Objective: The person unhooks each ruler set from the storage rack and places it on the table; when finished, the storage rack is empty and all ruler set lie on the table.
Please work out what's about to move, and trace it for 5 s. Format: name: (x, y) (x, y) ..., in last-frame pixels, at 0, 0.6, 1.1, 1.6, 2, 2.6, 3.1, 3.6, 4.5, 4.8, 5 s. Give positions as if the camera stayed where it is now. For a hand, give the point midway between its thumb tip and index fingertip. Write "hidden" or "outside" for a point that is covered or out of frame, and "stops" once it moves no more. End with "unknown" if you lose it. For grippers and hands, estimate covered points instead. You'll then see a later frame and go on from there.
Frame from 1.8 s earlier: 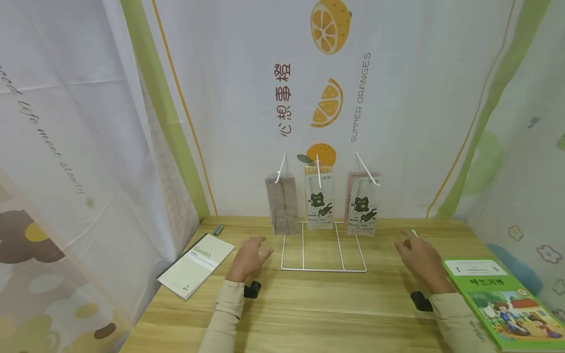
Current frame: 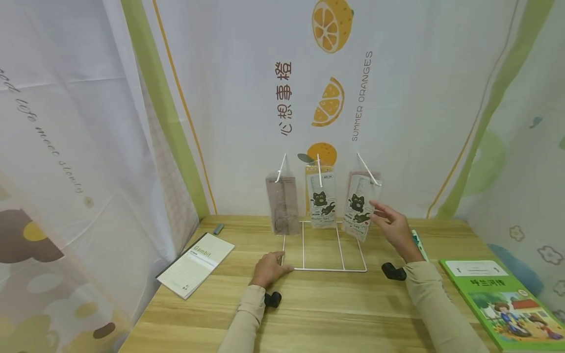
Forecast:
white black-cat ruler set: (360, 209) (367, 220) (384, 237) (387, 245) (401, 290) (406, 319) stops
pink ruler set: (350, 185) (350, 185) (350, 185) (350, 185) (350, 185) (350, 185) (350, 185) (350, 185) (350, 185) (355, 197) (353, 196)
right hand: (372, 208) (380, 216) (397, 227) (401, 234) (408, 273) (412, 302) (412, 303) (413, 306) (379, 199) (370, 192) (370, 191)

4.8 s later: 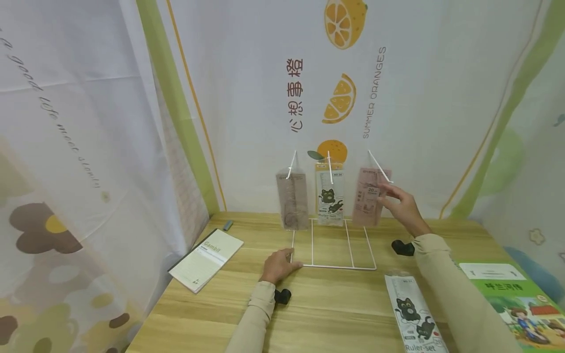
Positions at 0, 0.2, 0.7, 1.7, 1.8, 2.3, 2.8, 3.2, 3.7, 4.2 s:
pink ruler set: (370, 196) (368, 196) (370, 211) (385, 234) (385, 234) (389, 256) (383, 313) (380, 316) stops
right hand: (381, 191) (381, 189) (386, 197) (399, 214) (401, 214) (402, 233) (387, 289) (382, 296) (383, 296) (377, 271)

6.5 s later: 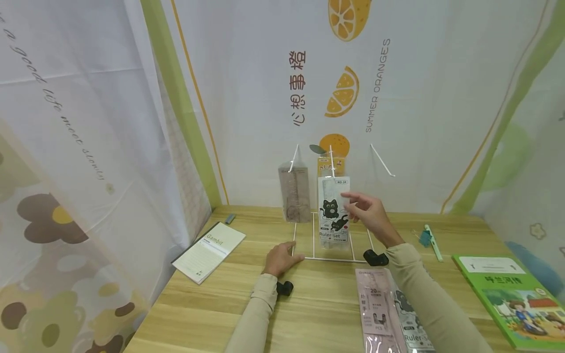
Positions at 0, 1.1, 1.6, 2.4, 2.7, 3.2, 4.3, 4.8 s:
white black-cat ruler set: (334, 213) (336, 222) (341, 247) (344, 305) stops
yellow duck ruler set: (331, 169) (331, 169) (331, 169) (331, 169) (331, 169) (331, 169) (331, 169) (327, 186)
right hand: (344, 201) (346, 210) (352, 229) (350, 284) (350, 286) (353, 271) (340, 180) (336, 177)

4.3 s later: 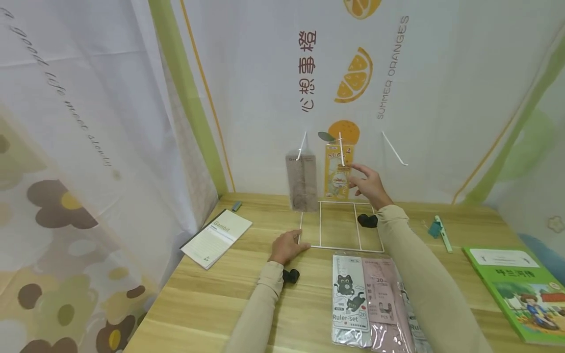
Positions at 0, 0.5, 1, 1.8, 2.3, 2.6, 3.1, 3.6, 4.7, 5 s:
yellow duck ruler set: (338, 172) (339, 174) (334, 177) (342, 204) (344, 214) (343, 232) (320, 286) (314, 293) stops
right hand: (349, 170) (345, 167) (343, 168) (352, 188) (355, 198) (355, 211) (329, 262) (322, 273) (384, 247) (382, 249)

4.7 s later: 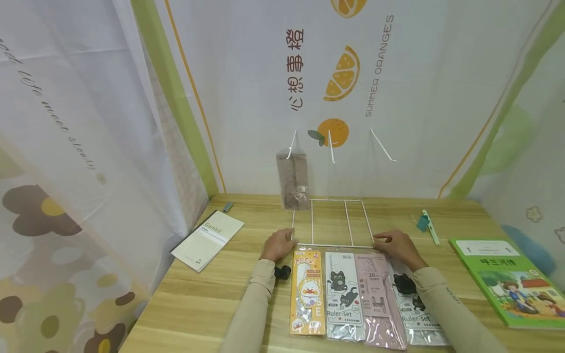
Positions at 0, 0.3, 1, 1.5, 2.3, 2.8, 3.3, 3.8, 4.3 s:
translucent mauve ruler set: (293, 180) (293, 180) (293, 180) (299, 181) (301, 192) (294, 206) (293, 206) (275, 263) (274, 285)
left hand: (296, 236) (296, 236) (279, 173) (285, 173) (289, 178) (283, 187) (280, 187) (269, 239) (272, 263)

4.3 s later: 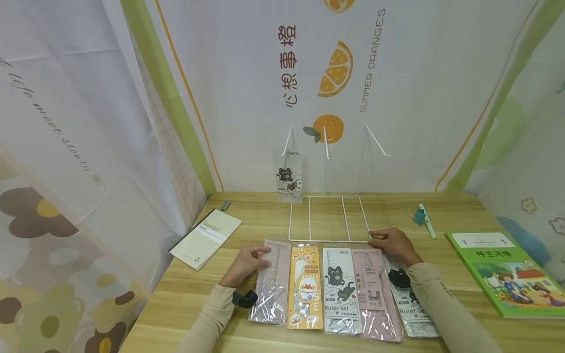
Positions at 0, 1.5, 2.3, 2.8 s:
left hand: (269, 260) (279, 178) (284, 165) (283, 169)

